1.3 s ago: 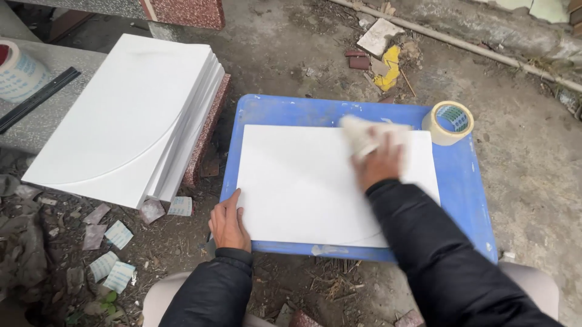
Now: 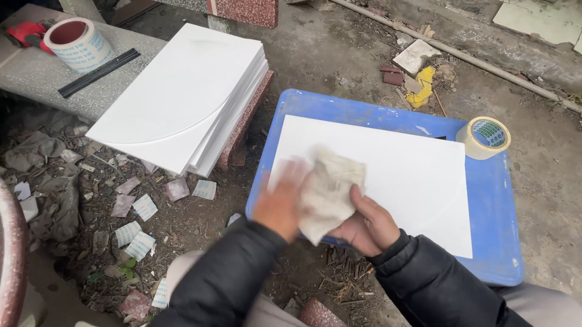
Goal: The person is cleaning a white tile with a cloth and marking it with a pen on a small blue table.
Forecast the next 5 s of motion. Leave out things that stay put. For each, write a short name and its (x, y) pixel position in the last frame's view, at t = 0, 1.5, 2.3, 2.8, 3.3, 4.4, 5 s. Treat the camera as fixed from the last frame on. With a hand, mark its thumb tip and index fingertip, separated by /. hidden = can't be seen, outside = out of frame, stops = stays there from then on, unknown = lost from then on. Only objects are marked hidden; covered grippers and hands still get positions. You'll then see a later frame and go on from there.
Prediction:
off-white cloth: (329, 194) (328, 107) (294, 126) (323, 104) (408, 145) (352, 190) (302, 211)
beige masking tape roll: (485, 137) (485, 137) (485, 137) (485, 137) (485, 137) (452, 98) (291, 96)
left hand: (306, 210)/(304, 176) (275, 211)/(261, 202) (274, 217)/(265, 211) (274, 216)/(265, 209) (269, 217)/(255, 211) (356, 183)/(344, 174) (302, 197)/(293, 200)
right hand: (352, 181)/(322, 180) (304, 127)/(301, 115) (299, 154)/(293, 141) (314, 126)/(310, 110) (401, 169)/(404, 143) (433, 121)/(442, 120) (301, 115)/(297, 104)

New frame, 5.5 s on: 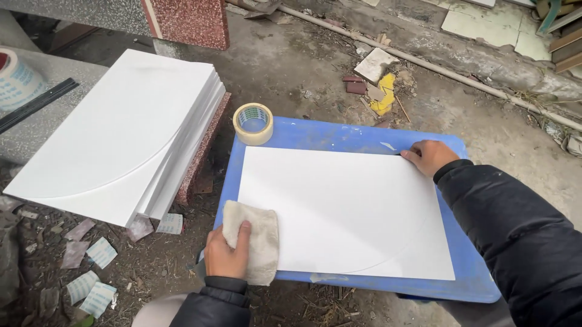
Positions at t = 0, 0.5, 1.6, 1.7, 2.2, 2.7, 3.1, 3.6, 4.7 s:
off-white cloth: (253, 242) (252, 248) (239, 261) (261, 239) (282, 245) (280, 246) (484, 157) (440, 160) (424, 200)
small black blade: (406, 152) (394, 156) (304, 125) stops
left hand: (246, 225)/(241, 228) (246, 231)/(236, 232) (224, 244)/(220, 231) (242, 233)/(236, 214) (250, 248)/(234, 227) (248, 247)/(233, 227) (252, 245)/(234, 227) (254, 246)/(237, 228) (299, 263)/(287, 227)
right hand: (401, 152)/(410, 158) (407, 156)/(399, 147) (313, 132)/(317, 123) (311, 164)/(296, 163) (300, 269)/(287, 230) (302, 237)/(288, 223) (459, 175)/(474, 156) (438, 182)/(444, 159) (411, 224)/(411, 210)

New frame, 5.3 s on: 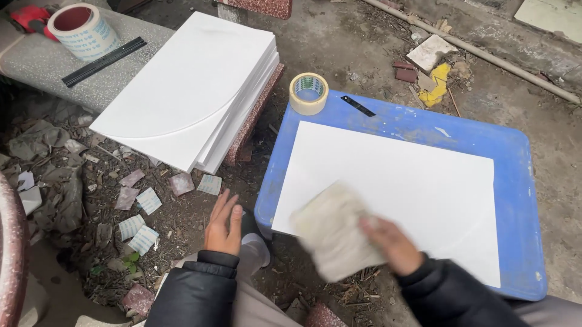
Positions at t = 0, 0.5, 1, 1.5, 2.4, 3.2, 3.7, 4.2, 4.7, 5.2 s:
off-white cloth: (335, 231) (286, 164) (378, 117) (299, 217) (379, 223) (509, 190) outside outside (485, 250) (470, 216)
left hand: (239, 207)/(237, 194) (286, 226)/(249, 189) (286, 227)/(246, 191) (280, 227)/(246, 191) (274, 228)/(247, 192) (384, 261)/(381, 227) (410, 261)/(408, 230) (408, 259)/(406, 231) (399, 251)/(398, 224) (393, 250)/(390, 224)
right hand: (358, 217)/(354, 216) (287, 183)/(282, 165) (358, 138)/(362, 115) (303, 247)/(288, 225) (362, 251)/(364, 219) (506, 195)/(508, 194) outside outside (521, 243)/(518, 235) (480, 204)/(492, 205)

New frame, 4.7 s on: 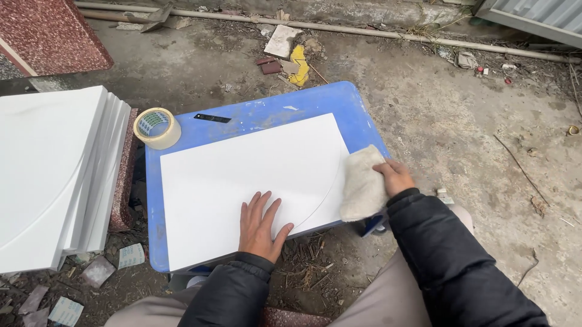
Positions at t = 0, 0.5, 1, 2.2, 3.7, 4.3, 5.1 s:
off-white cloth: (364, 183) (340, 164) (356, 158) (354, 143) (351, 162) (348, 202) (297, 289)
left hand: (290, 224)/(280, 202) (285, 226)/(273, 206) (286, 226)/(274, 206) (291, 230)/(277, 204) (262, 230)/(247, 210) (258, 231)/(243, 210) (257, 232)/(243, 209)
right hand: (378, 165)/(379, 159) (339, 151)/(351, 147) (356, 134)/(359, 127) (342, 127)/(349, 127) (350, 163)/(350, 154) (342, 184)/(346, 176) (292, 266)/(285, 256)

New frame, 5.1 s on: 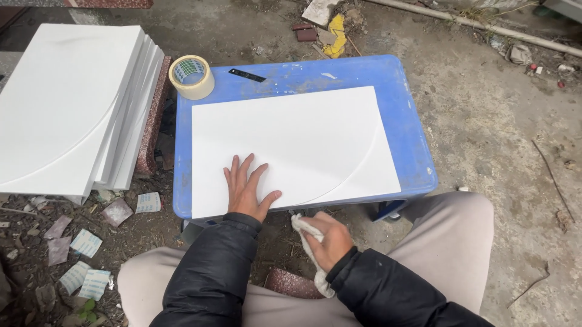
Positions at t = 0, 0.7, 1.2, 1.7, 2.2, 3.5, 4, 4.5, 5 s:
off-white cloth: (312, 250) (376, 205) (308, 251) (330, 234) (371, 187) (385, 155) (385, 90) (389, 115) (396, 89)
left hand: (281, 189)/(269, 166) (284, 191)/(271, 165) (282, 189)/(269, 165) (280, 190)/(269, 166) (326, 187)/(312, 162) (351, 210)/(330, 159) (352, 216)/(332, 158) (349, 216)/(331, 160) (366, 215)/(348, 173)
right hand: (310, 227)/(304, 217) (370, 184)/(376, 175) (302, 223)/(298, 213) (320, 211)/(323, 205) (360, 181)/(360, 173) (378, 151)/(382, 147) (382, 89)/(388, 89) (383, 113)/(380, 112) (404, 63)/(403, 50)

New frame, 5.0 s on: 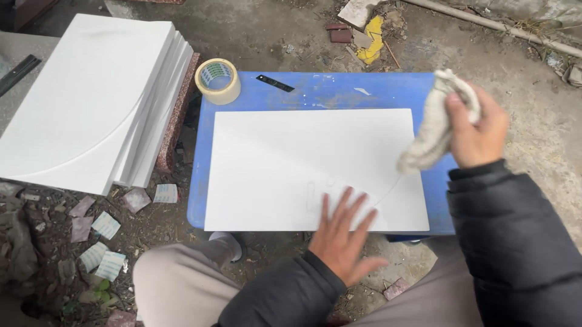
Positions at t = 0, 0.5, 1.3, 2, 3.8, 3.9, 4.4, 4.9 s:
off-white cloth: (438, 123) (429, 231) (403, 231) (409, 181) outside outside (348, 223) (338, 202)
left hand: (387, 263)/(372, 210) (395, 293)/(407, 234) (389, 263)/(373, 214) (301, 240)/(282, 185) outside/(10, 326) outside/(46, 295) (360, 271)/(329, 203) (335, 245)/(320, 194)
right hand: (451, 96)/(453, 80) (464, 214)/(423, 188) (451, 214)/(423, 189) (400, 188)/(419, 161) outside (197, 315)/(188, 315) (365, 222)/(329, 220) (329, 222)/(331, 226)

